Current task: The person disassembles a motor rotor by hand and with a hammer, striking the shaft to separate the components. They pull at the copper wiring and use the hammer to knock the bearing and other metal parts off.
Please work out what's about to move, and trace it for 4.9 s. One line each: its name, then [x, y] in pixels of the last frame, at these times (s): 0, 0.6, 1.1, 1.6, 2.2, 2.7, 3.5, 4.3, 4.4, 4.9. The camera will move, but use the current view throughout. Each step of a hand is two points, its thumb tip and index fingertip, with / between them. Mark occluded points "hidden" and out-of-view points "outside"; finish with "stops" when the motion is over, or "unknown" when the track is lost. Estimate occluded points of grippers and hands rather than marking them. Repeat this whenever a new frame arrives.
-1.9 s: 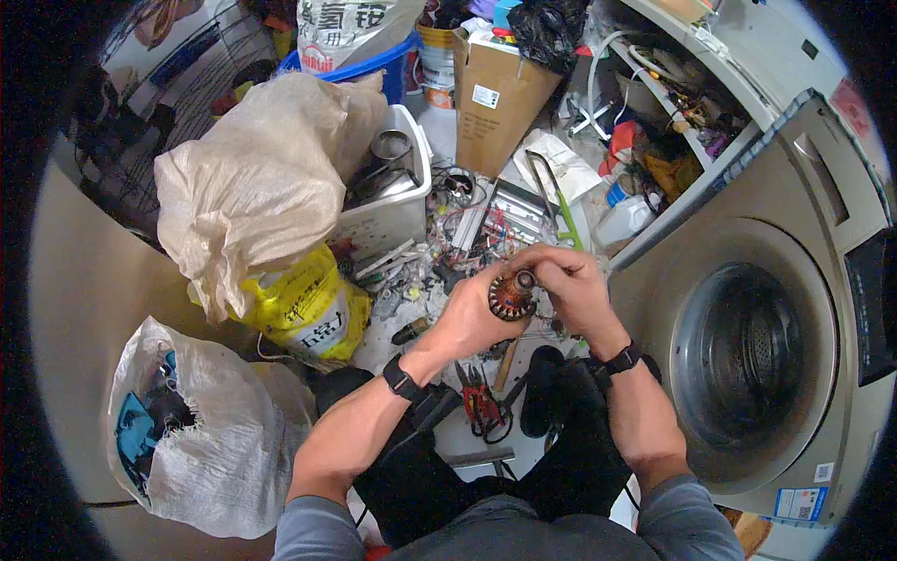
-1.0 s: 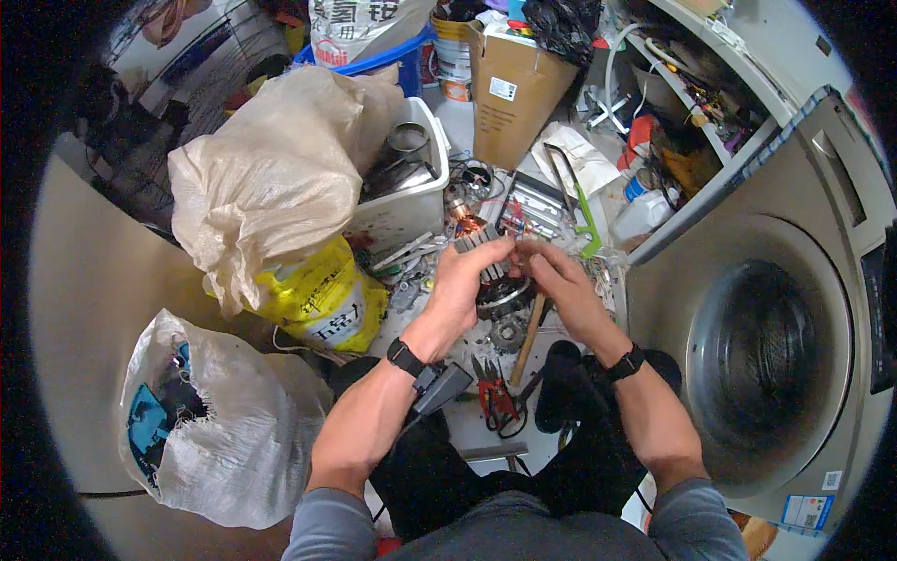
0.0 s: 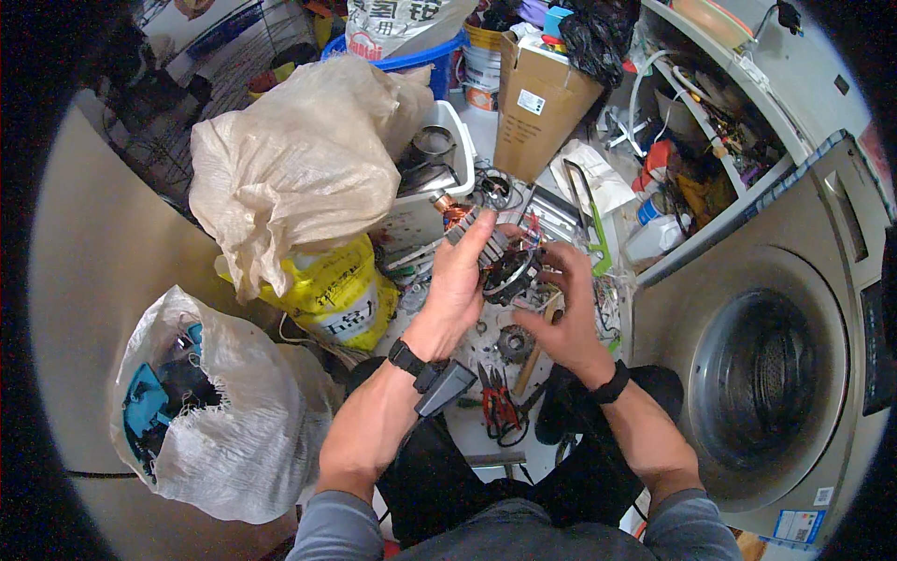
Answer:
motor rotor with copper windings: [486, 248] [496, 250] [495, 268] [480, 244] [469, 257] [455, 276] [477, 268] [491, 279] [494, 277] [524, 277]
claw hammer with wooden handle: hidden hidden hidden hidden hidden hidden [607, 407] [603, 405] [606, 405] [618, 364]
left hand: [485, 213]/[504, 218] [507, 228]/[517, 228] [452, 208]/[498, 222] [487, 224]/[495, 219] [481, 225]/[468, 211] [454, 262]/[444, 243] [481, 236]/[473, 231] [494, 258]/[489, 253] [502, 255]/[496, 248] [547, 287]/[527, 267]
right hand: [512, 309]/[538, 256] [516, 305]/[538, 248] [519, 296]/[535, 243] [557, 272]/[562, 252] [545, 387]/[551, 383] [525, 369]/[534, 367] [590, 310]/[594, 300] [596, 420]/[601, 409] [598, 422]/[603, 411] [602, 380]/[612, 373]

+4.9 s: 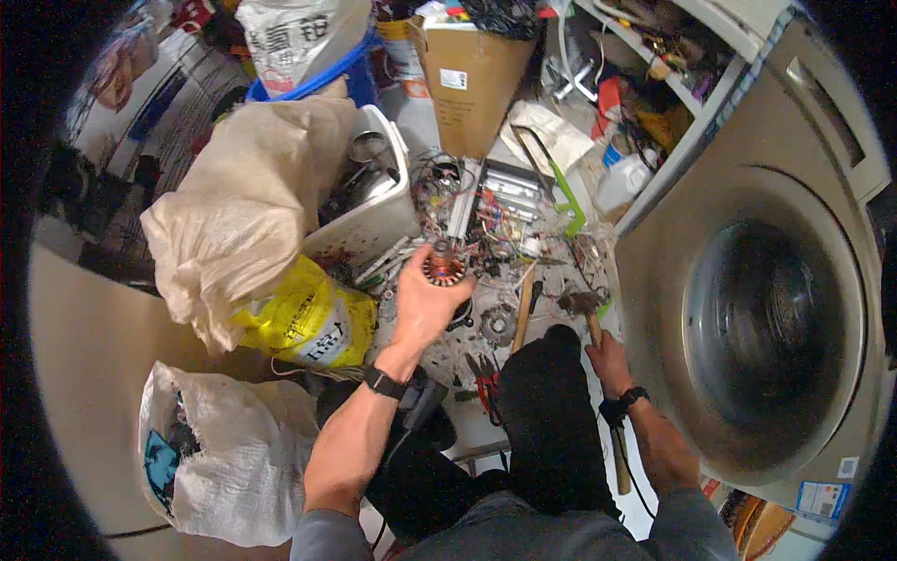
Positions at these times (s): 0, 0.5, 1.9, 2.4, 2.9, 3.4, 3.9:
motor rotor with copper windings: [446, 272] [422, 268] [433, 284] [413, 286] [435, 286] [425, 284] [448, 286]
claw hammer with wooden handle: [594, 331] [501, 299] [490, 397] [526, 386] [515, 395] stops
left hand: [470, 277]/[448, 260] [443, 282]/[419, 254] [454, 292]/[432, 263] [448, 279]/[424, 249] [456, 292]/[434, 261] [447, 291]/[428, 259] [465, 295]/[447, 264]
right hand: [588, 347]/[598, 337] [563, 305]/[563, 277] [542, 376]/[564, 357] [577, 362]/[595, 340] [549, 375]/[574, 353] [597, 375]/[614, 357] [547, 375]/[575, 354]

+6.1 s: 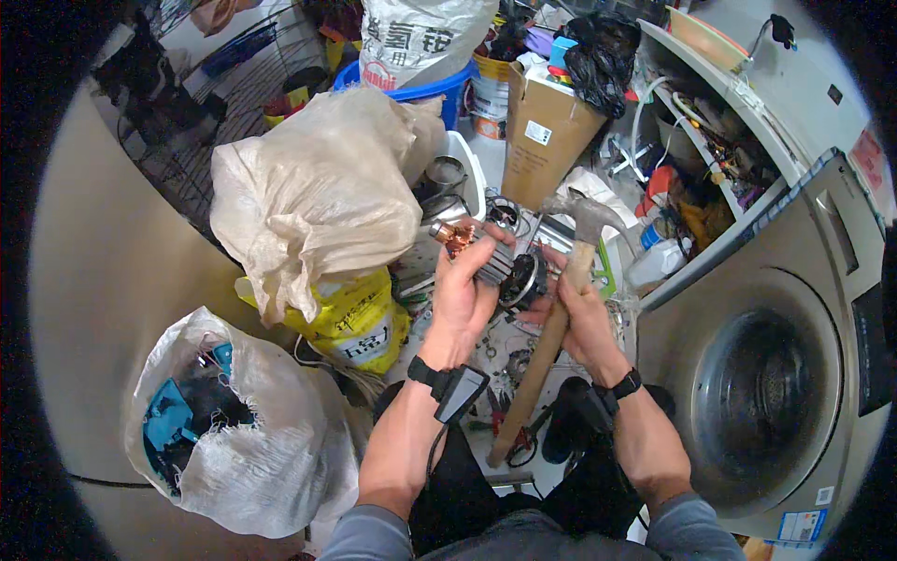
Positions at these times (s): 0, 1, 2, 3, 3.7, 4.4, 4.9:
motor rotor with copper windings: [492, 262] [501, 266] [530, 308] [510, 244] [507, 249] [515, 265] [513, 260]
claw hammer with wooden handle: [572, 288] [567, 304] [601, 295] [669, 219] [597, 292] [643, 298] [873, 354]
left hand: [483, 241]/[477, 224] [525, 255]/[510, 242] [530, 331]/[537, 304] [541, 278]/[529, 252] [532, 276]/[517, 244] [533, 284]/[521, 255] [532, 281]/[520, 253]
right hand: [558, 272]/[547, 250] [541, 296]/[546, 267] [565, 302]/[576, 271] [653, 239]/[651, 215] [592, 338]/[608, 315] [620, 341]/[647, 323] unknown

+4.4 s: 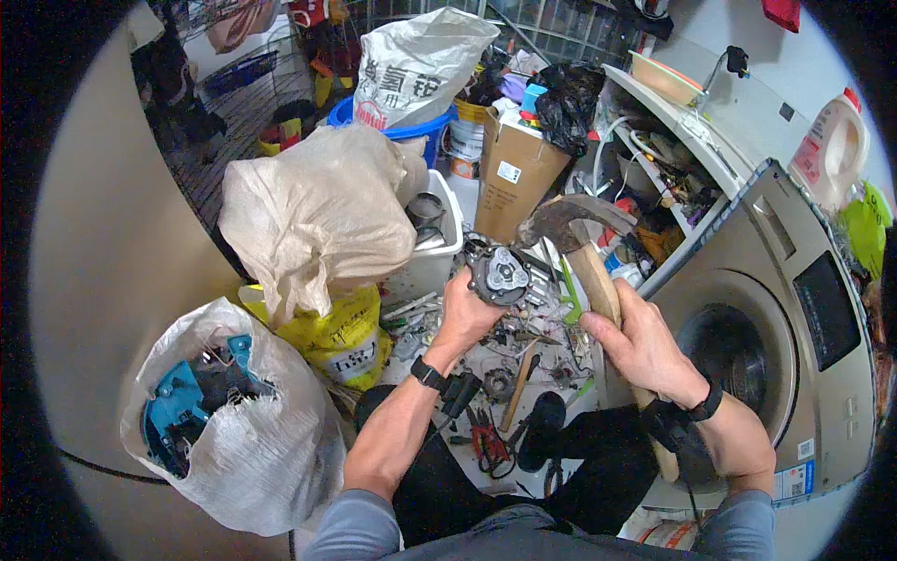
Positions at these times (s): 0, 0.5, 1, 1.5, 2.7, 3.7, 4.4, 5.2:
motor rotor with copper windings: [498, 278] [496, 273] [499, 278] [504, 278] [505, 295] [501, 295] [475, 273] [517, 286]
claw hammer with wooden handle: [600, 288] [781, 279] [599, 299] [797, 297] [586, 318] [678, 301] [577, 286] [553, 304]
left hand: [512, 293]/[502, 269] [511, 290]/[501, 267] [515, 297]/[506, 272] [518, 301]/[513, 275] [528, 315]/[520, 281] [524, 316]/[516, 290] [459, 244]/[483, 252] [503, 279]/[529, 261]
right hand: [585, 319]/[606, 309] [782, 218]/[770, 215] [584, 336]/[607, 323] [812, 242]/[787, 236] [597, 351]/[618, 339] [645, 344]/[651, 323] [550, 303]/[559, 292] [529, 319]/[534, 308]

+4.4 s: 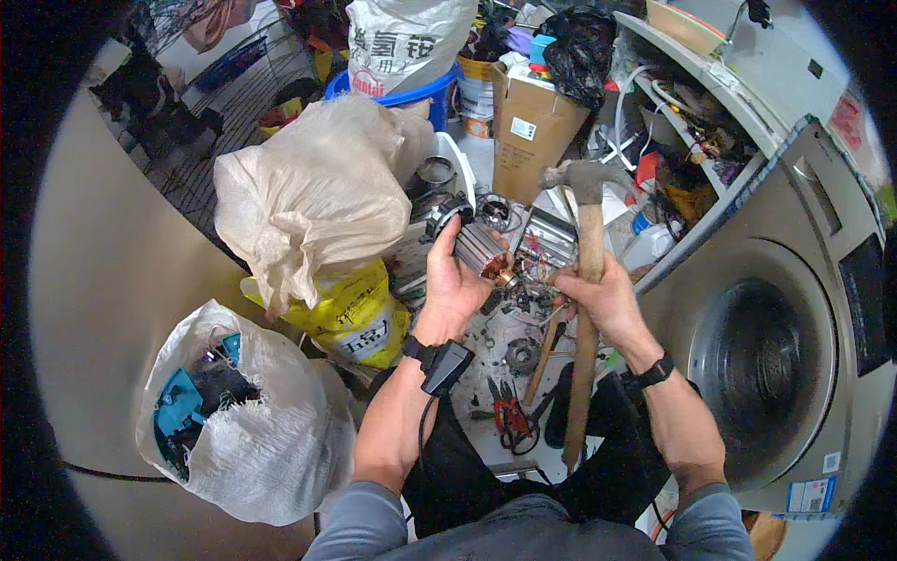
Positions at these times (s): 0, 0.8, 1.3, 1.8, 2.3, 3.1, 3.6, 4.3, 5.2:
motor rotor with copper windings: [474, 248] [521, 262] [519, 259] [512, 254] [511, 251] [510, 249] [512, 249] [504, 262] [498, 263]
claw hammer with wooden handle: [590, 259] [564, 280] [572, 274] [564, 281] [568, 278] [579, 283] [585, 278] [569, 288] [564, 294]
left hand: [454, 218]/[482, 224] [502, 257]/[533, 232] [516, 256]/[526, 234] [504, 246]/[522, 233] [503, 245]/[515, 228] [501, 248]/[512, 225] [502, 249]/[510, 225] [485, 249]/[500, 223] [475, 237]/[499, 227]
right hand: [559, 281]/[570, 266] [537, 298]/[544, 284] [540, 294]/[550, 277] [538, 301]/[543, 281] [541, 296]/[550, 287] [553, 283]/[558, 275] [557, 278]/[565, 272] [542, 297]/[550, 284] [536, 303]/[542, 287]

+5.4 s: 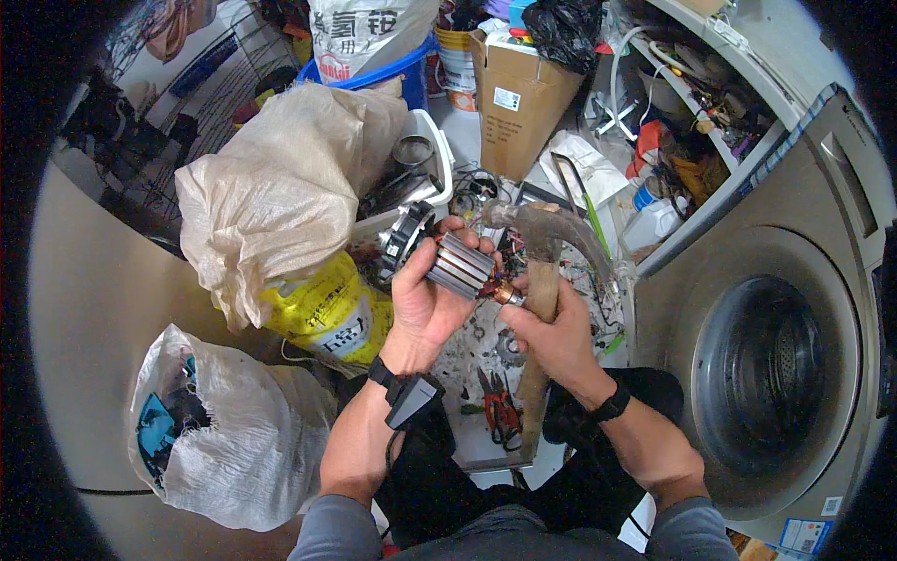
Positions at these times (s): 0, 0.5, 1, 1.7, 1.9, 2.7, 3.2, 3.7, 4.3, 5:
motor rotor with copper windings: [457, 265] [464, 257] [475, 250] [515, 246] [519, 280] [488, 336] [470, 331] [473, 333] [468, 362] [462, 307]
claw hammer with wooden handle: [542, 296] [537, 291] [551, 277] [582, 279] [589, 276] [561, 291] [542, 287] [682, 187] [569, 339] [541, 323]
left hand: [423, 240]/[457, 223] [431, 234]/[462, 221] [443, 239]/[471, 215] [505, 308]/[516, 263] [508, 322]/[511, 243] [460, 339]/[493, 322] [488, 356]/[485, 334] [495, 351]/[482, 338] [474, 374]/[461, 371] [466, 317]/[455, 307]
right hand: [506, 309]/[517, 286] [508, 293]/[512, 283] [526, 274]/[525, 268] [579, 250]/[565, 244] [586, 254]/[566, 245] [534, 294]/[532, 282] [514, 289]/[521, 283] [658, 152]/[661, 145] [564, 366]/[573, 358] [543, 346]/[550, 337]

